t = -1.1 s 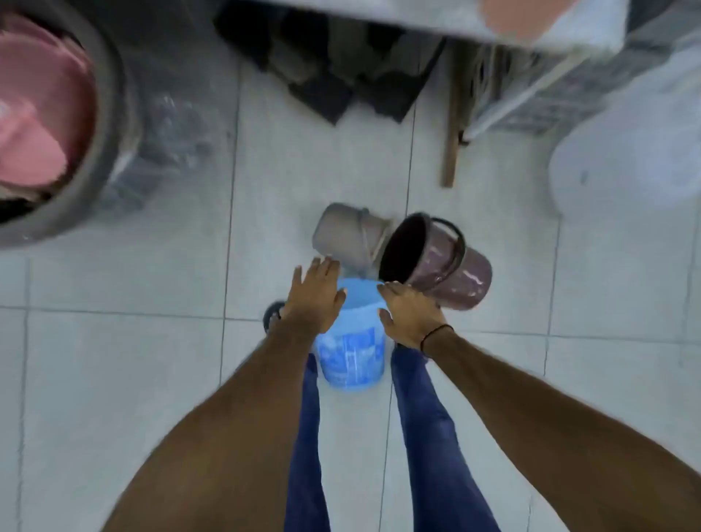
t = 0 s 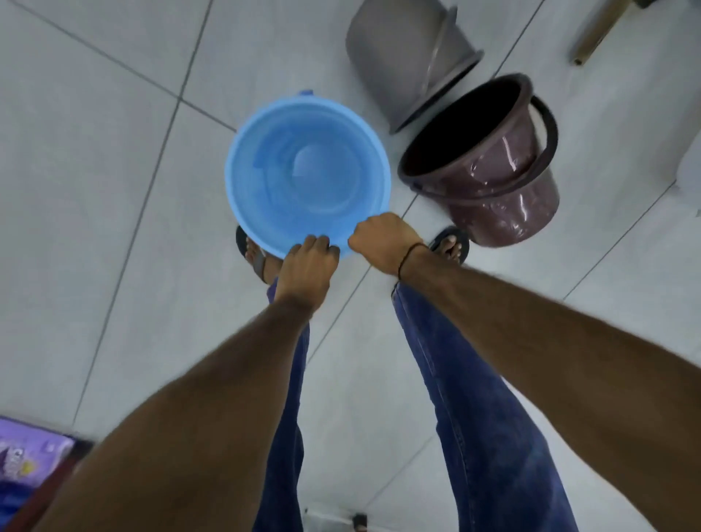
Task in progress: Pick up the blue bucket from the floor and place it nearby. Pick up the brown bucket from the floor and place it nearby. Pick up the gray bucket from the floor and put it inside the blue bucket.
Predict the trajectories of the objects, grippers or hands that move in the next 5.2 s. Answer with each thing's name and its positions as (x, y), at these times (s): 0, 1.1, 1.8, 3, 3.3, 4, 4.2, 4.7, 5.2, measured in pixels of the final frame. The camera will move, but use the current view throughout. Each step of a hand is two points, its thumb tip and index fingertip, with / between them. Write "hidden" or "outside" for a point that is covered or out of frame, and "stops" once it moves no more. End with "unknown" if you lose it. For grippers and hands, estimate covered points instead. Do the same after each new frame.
blue plastic bucket: (308, 176) (303, 190) stops
dark brown plastic bucket: (482, 162) (483, 174) (553, 147) (563, 171) stops
small gray plastic bucket: (411, 57) (411, 57) (411, 57) (411, 57) (412, 61) (464, 20) outside (337, 172) (320, 198)
left hand: (310, 277)/(323, 267) (455, 187)/(453, 171) (513, 220)/(518, 219) (475, 70)/(508, 79) (456, 57)/(473, 90) outside outside (217, 281)/(249, 263) (260, 257)/(273, 247)
right hand: (370, 241)/(366, 247) (519, 149)/(507, 148) (583, 236)/(577, 237) (459, 151)/(464, 149) (410, 116)/(414, 121) (476, 66)/(465, 51) (548, 74)/(519, 60) (357, 298)/(345, 301) (332, 262)/(329, 260)

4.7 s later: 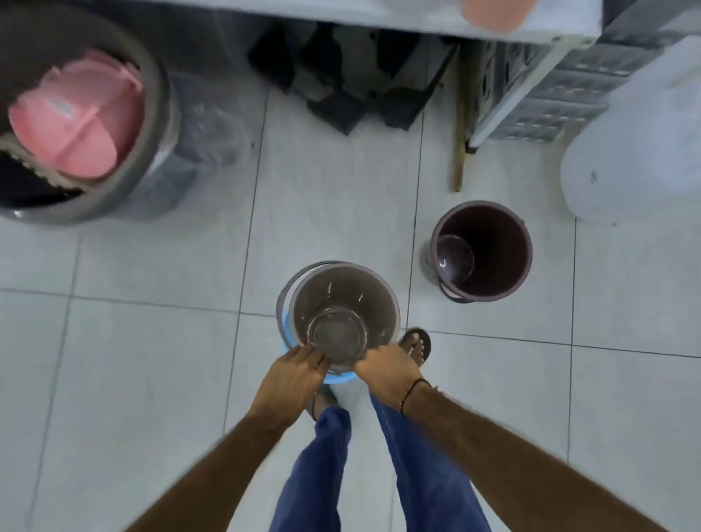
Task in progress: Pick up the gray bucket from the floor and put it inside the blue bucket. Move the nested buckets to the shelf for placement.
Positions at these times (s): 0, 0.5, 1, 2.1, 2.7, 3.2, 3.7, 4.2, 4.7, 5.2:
blue plastic bucket: (329, 347) (329, 347) (337, 338) (510, 243) (488, 264) (482, 264) (479, 262) outside hidden outside
dark brown plastic bucket: (478, 252) (478, 252) (478, 252) hidden hidden hidden hidden (380, 108) outside outside
small gray plastic bucket: (343, 315) (342, 333) (338, 335) (489, 242) (477, 264) (472, 265) (464, 264) outside hidden outside
left hand: (304, 391)/(316, 375) (319, 385)/(325, 375) (302, 315)/(303, 298) (492, 186)/(484, 171) (469, 230)/(461, 227) (448, 255)/(443, 264) (432, 244)/(422, 260) unknown
right hand: (374, 371)/(370, 377) (363, 368)/(361, 368) (379, 330)/(381, 323) (607, 219)/(614, 211) (550, 246)/(550, 242) (532, 256)/(531, 267) (565, 243)/(555, 263) unknown

